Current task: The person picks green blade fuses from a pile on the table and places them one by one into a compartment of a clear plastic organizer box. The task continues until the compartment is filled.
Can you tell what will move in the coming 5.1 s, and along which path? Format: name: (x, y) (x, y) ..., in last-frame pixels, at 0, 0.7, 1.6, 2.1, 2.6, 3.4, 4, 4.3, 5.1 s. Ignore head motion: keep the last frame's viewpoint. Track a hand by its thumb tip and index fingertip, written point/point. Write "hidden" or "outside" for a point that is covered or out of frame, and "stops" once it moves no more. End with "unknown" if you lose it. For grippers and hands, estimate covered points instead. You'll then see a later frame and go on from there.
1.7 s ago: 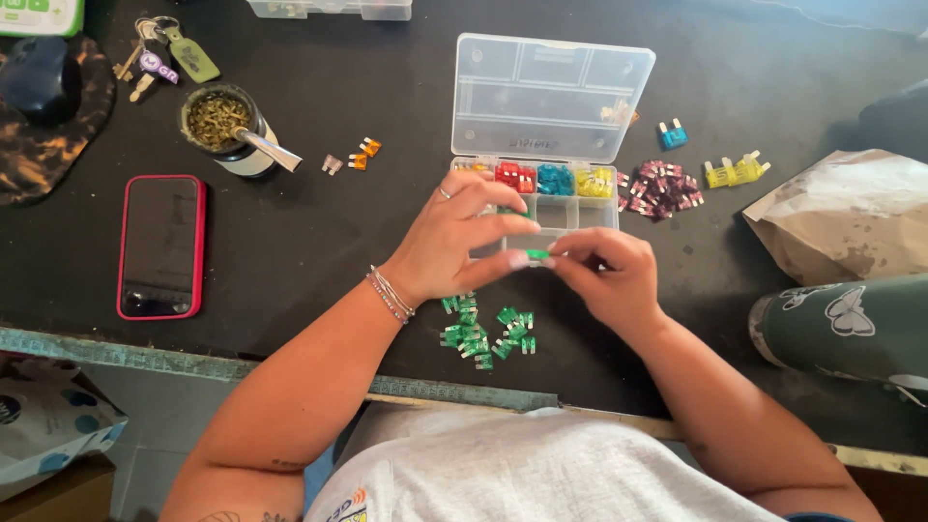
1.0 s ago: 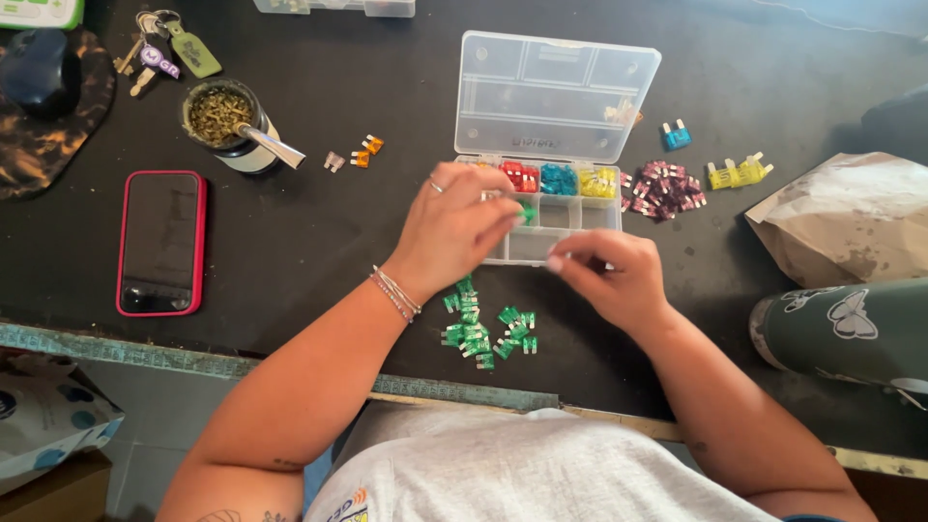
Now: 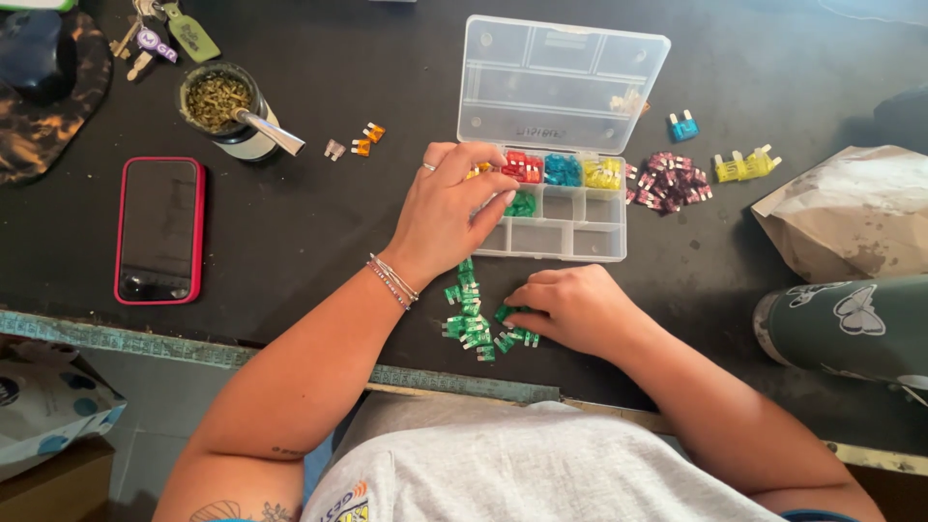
green blade fuse: (503, 312) (547, 236) hidden hidden hidden hidden hidden hidden hidden
green blade fuse: hidden (509, 291) (505, 295) (547, 250) (545, 250) (542, 231) hidden hidden hidden
green blade fuse: (531, 338) (531, 338) (531, 338) (531, 338) (531, 338) (531, 338) (532, 332) (532, 328) (543, 255)
left hand: (506, 192)/(511, 188) (536, 237)/(538, 226) (510, 196)/(511, 190) (543, 255)/(541, 244) (533, 242)/(542, 241) (533, 239)/(529, 236) (511, 195)/(519, 181) (516, 200)/(518, 194) (541, 251)/(536, 243)
right hand: (508, 318)/(515, 304) (555, 246)/(559, 235) (513, 303)/(510, 288) (558, 260)/(559, 248) (552, 270)/(560, 241) (556, 259)/(561, 236) (523, 331)/(524, 311) (538, 337)/(531, 315) (548, 253)/(555, 248)

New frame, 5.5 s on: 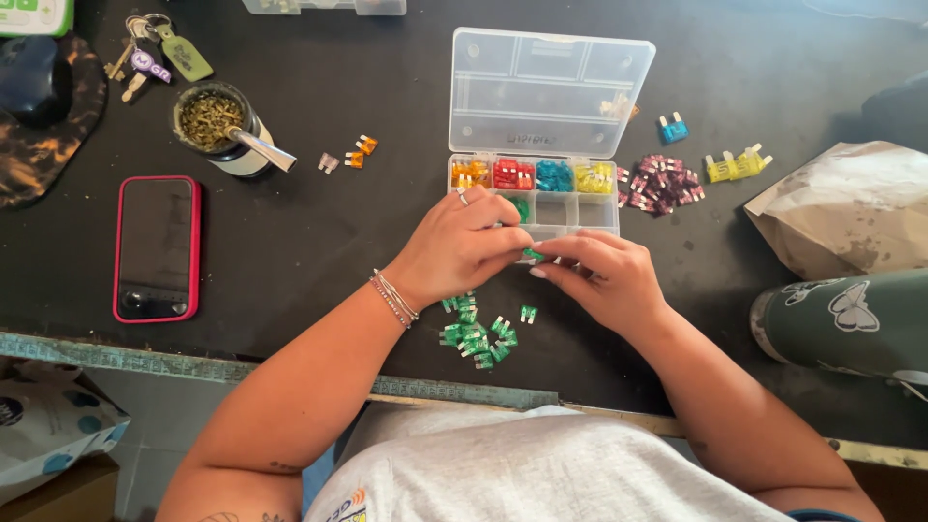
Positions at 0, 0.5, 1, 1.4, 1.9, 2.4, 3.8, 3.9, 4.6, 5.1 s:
green blade fuse: (529, 313) (527, 315) (537, 284) (545, 258) (533, 258) (535, 254) hidden hidden hidden hidden
left hand: (528, 247)/(523, 245) (506, 215)/(497, 200) (532, 250)/(519, 234) (536, 254)/(523, 250) (532, 245)/(526, 248) (527, 243)/(536, 243) (509, 210)/(507, 194) (503, 207)/(503, 197) (488, 194)/(499, 189) (497, 202)/(505, 197)
right hand: (540, 265)/(542, 247) (527, 329)/(522, 307) (532, 300)/(535, 293) (553, 264)/(559, 251) (546, 261)/(552, 256) (552, 256)/(553, 248) (522, 292)/(518, 273) (514, 313)/(514, 289) (501, 337)/(496, 323) (502, 335)/(493, 328)

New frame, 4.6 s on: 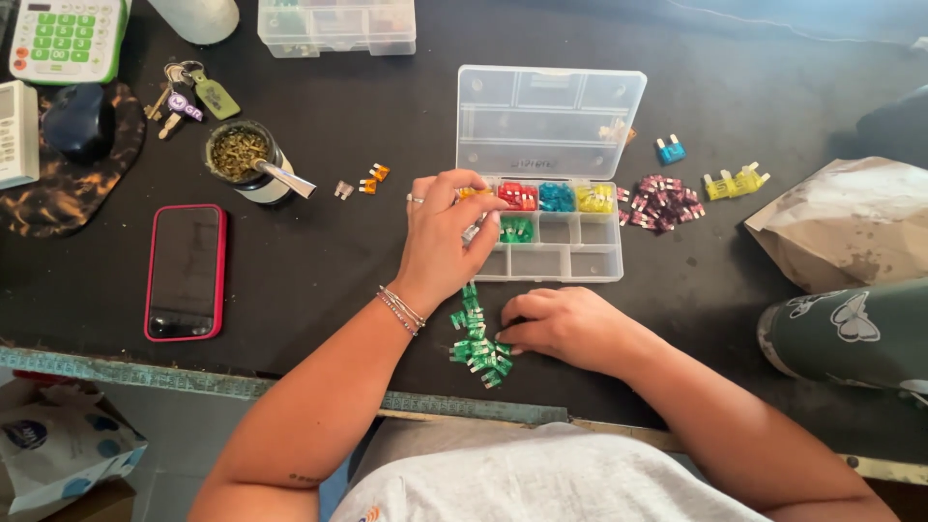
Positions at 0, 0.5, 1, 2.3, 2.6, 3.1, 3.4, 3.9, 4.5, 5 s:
green blade fuse: hidden hidden (505, 335) (505, 335) (505, 335) (505, 335) (519, 309) (542, 264) hidden hidden
left hand: (493, 214)/(503, 210) (502, 223)/(509, 217) (519, 243)/(525, 232) (519, 242)/(519, 223) (516, 242)/(518, 232) (526, 265)/(519, 259) (524, 258)/(514, 256) (531, 271)/(529, 256) (512, 229)/(510, 219) (506, 221)/(505, 217)
right hand: (508, 352)/(504, 339) (509, 349)/(500, 343) (540, 287)/(536, 278) (509, 344)/(502, 321) (508, 340)/(503, 332) (523, 319)/(523, 308) (506, 328)/(508, 319) (561, 259)/(553, 256) (563, 249)/(560, 243) (502, 375)/(498, 348)

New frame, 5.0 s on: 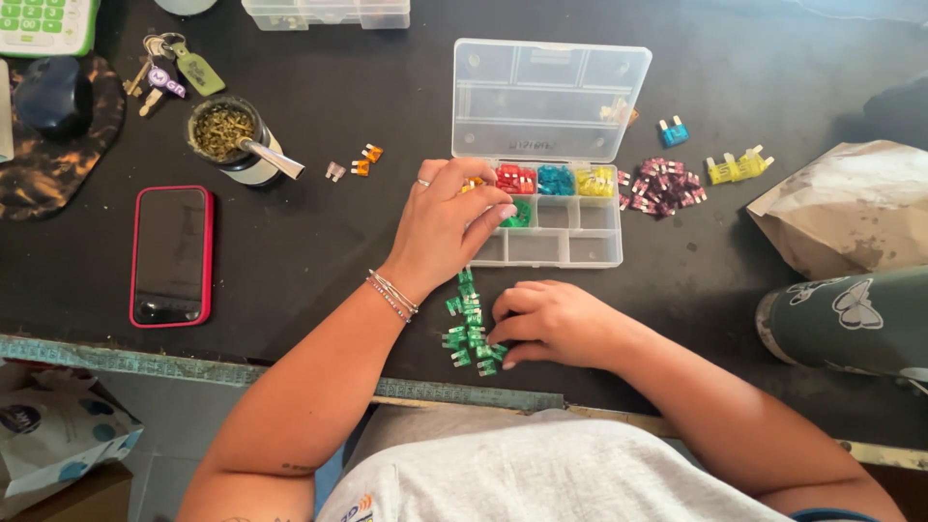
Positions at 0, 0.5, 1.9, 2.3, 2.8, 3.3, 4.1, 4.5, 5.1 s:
green blade fuse: (497, 351) (532, 269) hidden hidden hidden hidden hidden hidden hidden
green blade fuse: hidden hidden hidden hidden hidden (531, 250) (512, 211) hidden hidden
green blade fuse: hidden hidden hidden hidden hidden hidden (553, 237) (544, 246) (527, 212)
left hand: (504, 206)/(503, 202) (534, 285)/(528, 247) (515, 218)/(506, 215) (510, 212)/(503, 217) (510, 212)/(501, 219) (527, 253)/(527, 234) (507, 208)/(510, 202) (536, 244)/(538, 229) (518, 221)/(519, 217)
right hand: (499, 363)/(495, 335) (539, 272)/(540, 262) (487, 332)/(481, 309) (486, 326)/(471, 295) (501, 316)/(488, 306) (550, 250)/(545, 240) (564, 229)/(564, 220) (560, 239)/(561, 229) (565, 232)/(558, 212)

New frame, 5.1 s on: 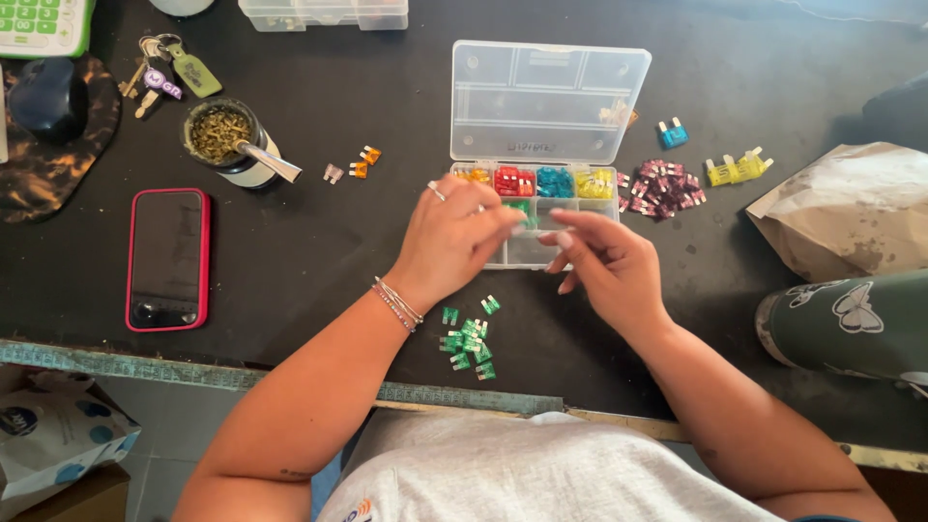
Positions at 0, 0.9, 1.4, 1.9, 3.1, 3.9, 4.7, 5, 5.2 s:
green blade fuse: (490, 304) (516, 274) (531, 256) (521, 219) hidden hidden hidden hidden hidden
green blade fuse: hidden (477, 329) (477, 329) (477, 329) hidden (537, 259) (521, 219) hidden hidden
left hand: (516, 224)/(517, 220) (504, 216)/(505, 213) (527, 253)/(526, 245) (512, 225)/(512, 218) (504, 215)/(512, 205) (532, 264)/(523, 253) (509, 219)/(511, 218) (502, 214)/(508, 200) (518, 238)/(516, 217)
right hand: (563, 235)/(556, 215) (505, 305)/(481, 291) (542, 258)/(549, 246) (566, 241)/(576, 230) (468, 356)/(466, 333) (542, 261)/(546, 251) (548, 248)/(565, 211) (527, 274)/(530, 259) (497, 319)/(493, 298)

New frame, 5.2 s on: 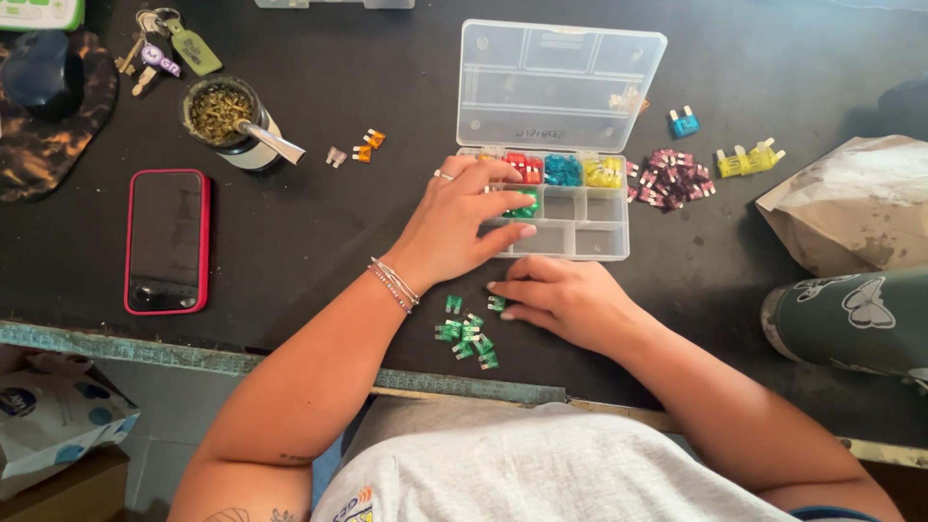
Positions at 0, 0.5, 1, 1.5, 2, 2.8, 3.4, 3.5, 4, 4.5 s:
green blade fuse: (496, 303) (517, 268) (538, 233) (526, 250) (530, 252) (533, 199) hidden hidden hidden hidden
green blade fuse: hidden (474, 324) (474, 324) (474, 324) (474, 324) (474, 324) hidden hidden hidden (552, 244)
green blade fuse: hidden hidden hidden hidden hidden hidden (469, 327) (473, 322) (482, 317) (486, 316)
left hand: (527, 227)/(525, 206) (529, 231)/(530, 213) (530, 232)/(530, 226) (527, 235)/(511, 248) (532, 245)/(515, 249) (521, 211)/(523, 204) (519, 225)/(519, 217) (518, 223)/(516, 216) (522, 216)/(522, 208) (543, 255)/(538, 233)
right hand: (503, 308)/(499, 287) (528, 280)/(521, 262) (552, 242)/(548, 228) (537, 252)/(536, 245) (541, 251)/(542, 246) (510, 295)/(505, 287) (484, 330)/(478, 318) (485, 325)/(480, 313) (483, 322)/(478, 305) (546, 254)/(566, 212)

